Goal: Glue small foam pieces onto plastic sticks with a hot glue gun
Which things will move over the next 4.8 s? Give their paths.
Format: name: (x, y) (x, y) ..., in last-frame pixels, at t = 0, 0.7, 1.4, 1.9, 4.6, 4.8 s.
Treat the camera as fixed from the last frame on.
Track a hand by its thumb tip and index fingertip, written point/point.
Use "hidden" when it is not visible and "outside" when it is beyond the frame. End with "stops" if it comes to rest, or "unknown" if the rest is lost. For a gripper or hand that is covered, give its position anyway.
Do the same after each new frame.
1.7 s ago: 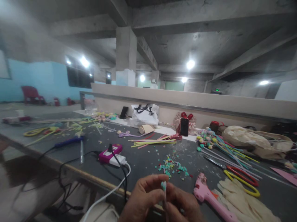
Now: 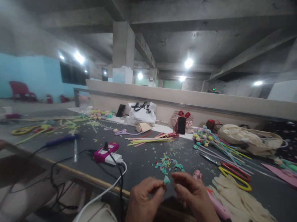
pink plastic stick with teal foam bud: (166, 181) (172, 190) (169, 185) (166, 183) (157, 176) (157, 176)
pink hot glue gun: (211, 197) (211, 197) (211, 197) (211, 197) hidden (192, 188)
left hand: (164, 187)/(166, 192) (167, 196)/(171, 199) (169, 190)/(170, 199) (165, 183)/(168, 195) (160, 176)/(160, 182) (160, 175)/(159, 185)
right hand: (175, 188)/(170, 179) (174, 193)/(170, 187) (182, 180)/(174, 175) (177, 182)/(177, 189) unknown

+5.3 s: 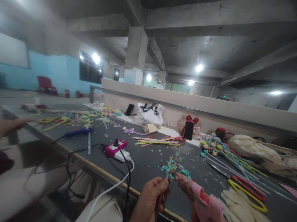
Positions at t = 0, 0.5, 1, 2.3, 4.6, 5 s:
pink hot glue gun: (200, 196) (200, 197) (199, 198) (205, 184) hidden (211, 196)
left hand: (170, 179)/(166, 191) (169, 178)/(167, 189) (170, 179)/(167, 190) (169, 179)/(167, 182) stops

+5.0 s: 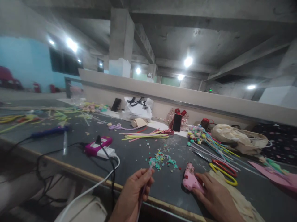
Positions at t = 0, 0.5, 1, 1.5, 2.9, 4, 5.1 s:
pink plastic stick with teal foam bud: (151, 168) (144, 163) (145, 164) (150, 167) (147, 165) (150, 168) (155, 172)
small green foam piece: hidden hidden hidden (167, 154) (151, 167) (154, 173) (160, 174)
left hand: (152, 172)/(153, 175) (146, 168)/(147, 169) (146, 169)/(148, 170) (150, 171)/(151, 175) (150, 167)/(153, 167) (154, 171)/(155, 174) (156, 176)/(156, 187)
right hand: (196, 189)/(194, 179) (187, 163)/(185, 165) (171, 163)/(168, 161) (169, 155)/(168, 157) (151, 169)/(153, 172) (155, 176)/(156, 176) (166, 174)/(164, 178)

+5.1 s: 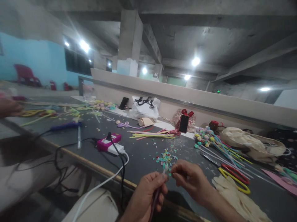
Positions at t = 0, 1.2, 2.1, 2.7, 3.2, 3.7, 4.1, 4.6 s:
pink plastic stick with teal foam bud: (164, 171) (176, 189) (173, 179) (173, 185) (175, 187) (167, 173) (160, 171) (198, 170)
left hand: (165, 175)/(165, 186) (175, 191)/(173, 209) (171, 181)/(175, 193) (169, 186)/(169, 204) (172, 192)/(169, 207) (166, 177)/(168, 188) (162, 170)/(167, 173) (156, 166)/(159, 175)
right hand: (176, 174)/(173, 178) (183, 183)/(182, 190) (191, 175)/(181, 170) (174, 199)/(169, 173) (172, 200)/(167, 187) (179, 186)/(176, 163) (159, 190)/(156, 191) (193, 187)/(191, 195)

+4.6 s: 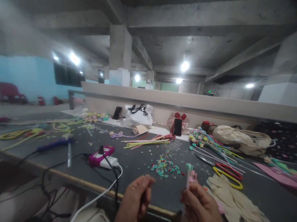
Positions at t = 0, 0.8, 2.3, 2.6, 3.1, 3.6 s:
pink plastic stick with teal foam bud: (189, 173) (158, 184) (156, 183) (163, 187) (169, 196) (169, 195)
left hand: (148, 175)/(152, 183) (161, 188)/(159, 193) (157, 188)/(158, 189) (160, 195)/(163, 198) (160, 204)/(164, 209) (160, 204)/(166, 208)
right hand: (184, 191)/(184, 200) (162, 202)/(160, 210) unknown

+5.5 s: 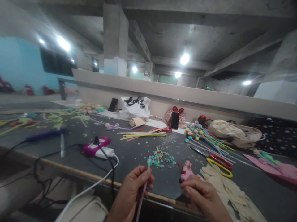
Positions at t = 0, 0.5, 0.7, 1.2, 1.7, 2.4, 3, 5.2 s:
pink plastic stick with teal foam bud: (148, 168) (146, 167) (144, 164) (143, 165) (142, 163) (142, 167) (144, 163) (152, 155)
left hand: (150, 171)/(150, 176) (148, 169)/(148, 173) (146, 166)/(147, 170) (145, 169)/(146, 173) (144, 166)/(146, 171) (146, 171)/(145, 172) (145, 165)/(146, 166) (152, 156)/(152, 157)
right hand: (186, 189)/(182, 192) (180, 212)/(176, 217) unknown

